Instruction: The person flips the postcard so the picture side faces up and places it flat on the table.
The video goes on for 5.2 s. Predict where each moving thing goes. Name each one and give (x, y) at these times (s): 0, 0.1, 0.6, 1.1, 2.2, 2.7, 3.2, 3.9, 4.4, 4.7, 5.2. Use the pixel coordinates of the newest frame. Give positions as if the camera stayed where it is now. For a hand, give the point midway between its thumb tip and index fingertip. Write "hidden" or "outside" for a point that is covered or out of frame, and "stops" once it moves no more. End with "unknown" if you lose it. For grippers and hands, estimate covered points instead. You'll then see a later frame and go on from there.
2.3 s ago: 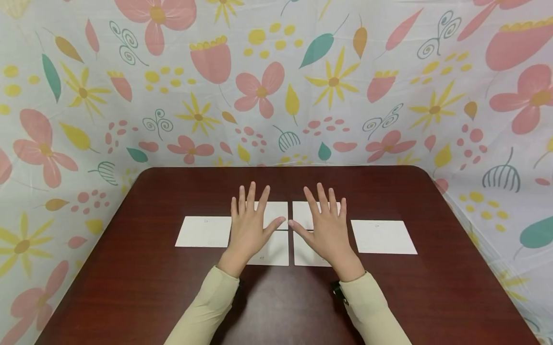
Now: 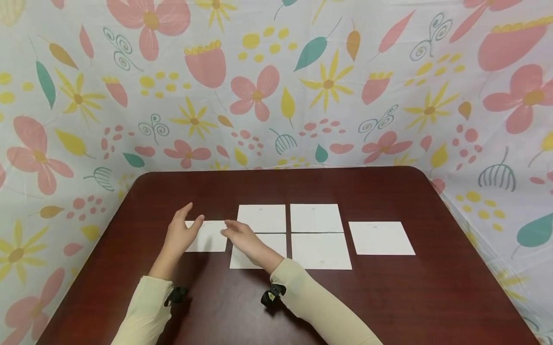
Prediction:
white postcard with red text: (202, 236) (202, 236) (202, 236) (204, 237) (203, 232) stops
left hand: (205, 209) (202, 212) (197, 222) (198, 224) (190, 224) (189, 225) (186, 222) (177, 214) (190, 223) (192, 225) (193, 226)
right hand: (232, 225) (230, 228) (230, 234) (230, 234) (235, 230) (237, 227) (238, 224) (239, 219) (241, 222) stops

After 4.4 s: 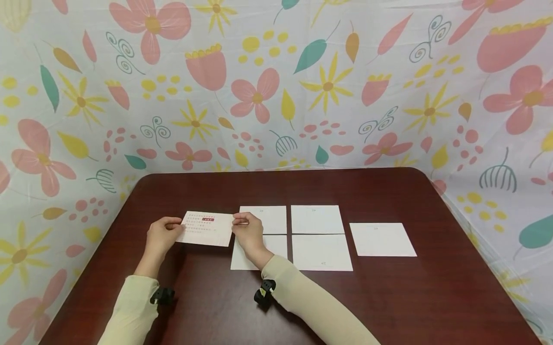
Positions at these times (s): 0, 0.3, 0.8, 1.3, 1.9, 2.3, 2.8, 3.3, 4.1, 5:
left hand: (191, 224) (193, 226) (194, 228) (196, 229) (196, 229) (205, 224) (220, 224) (236, 237) (246, 247) (244, 247)
right hand: (242, 223) (243, 223) (240, 225) (240, 227) (239, 228) (238, 227) (257, 223) (285, 230) (292, 248) (293, 246)

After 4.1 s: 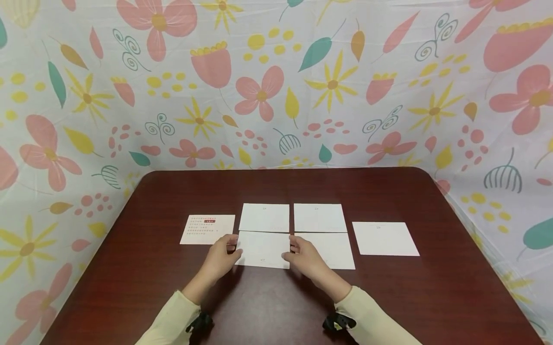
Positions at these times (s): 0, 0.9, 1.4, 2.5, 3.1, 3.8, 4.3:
green postcard with four large characters: (263, 249) (262, 249) (261, 249) (260, 239) (261, 234) (261, 238) (262, 246)
left hand: (249, 245) (247, 245) (245, 242) (241, 239) (242, 235) (243, 235) (247, 239)
right hand: (295, 246) (295, 244) (296, 242) (297, 236) (299, 233) (297, 235) (297, 243)

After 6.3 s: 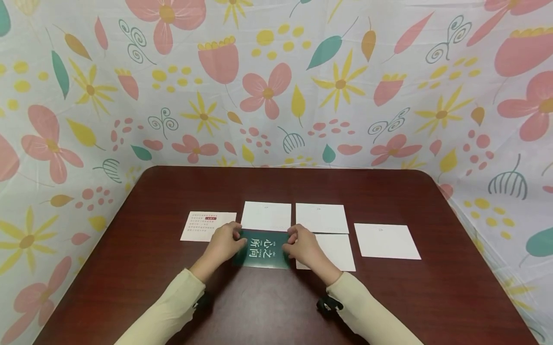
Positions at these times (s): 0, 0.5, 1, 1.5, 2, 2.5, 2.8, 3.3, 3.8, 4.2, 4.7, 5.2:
left hand: (252, 233) (254, 216) (257, 213) (256, 214) (256, 213) (255, 211) (253, 211) stops
right hand: (295, 239) (294, 219) (293, 218) (294, 217) (295, 216) (297, 212) (300, 209) stops

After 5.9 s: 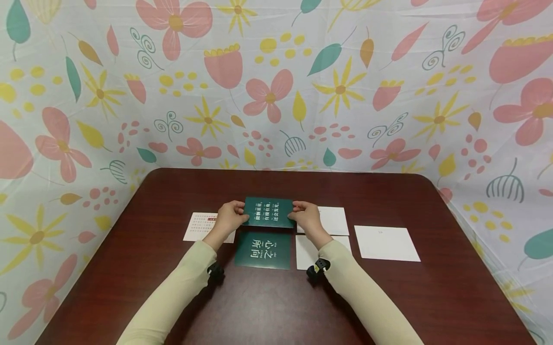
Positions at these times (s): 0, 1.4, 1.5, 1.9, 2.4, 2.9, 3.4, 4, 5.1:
left hand: (256, 210) (257, 214) (258, 214) (259, 212) (273, 211) (292, 210) (307, 214) stops
right hand: (299, 209) (297, 214) (297, 214) (300, 211) (317, 209) (338, 211) (353, 214) (353, 217) (358, 216)

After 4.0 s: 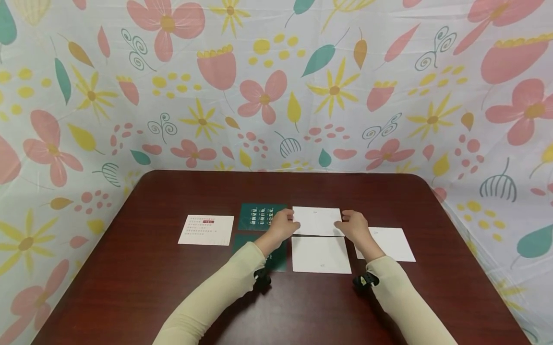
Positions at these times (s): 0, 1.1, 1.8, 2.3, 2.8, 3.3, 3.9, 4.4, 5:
green postcard with staggered text: (317, 221) (319, 217) (319, 209) (321, 206) (322, 207) (322, 213) (318, 215) stops
right hand: (349, 217) (354, 216) (354, 209) (355, 207) (357, 204) (354, 205) (351, 206) (347, 210) (346, 212)

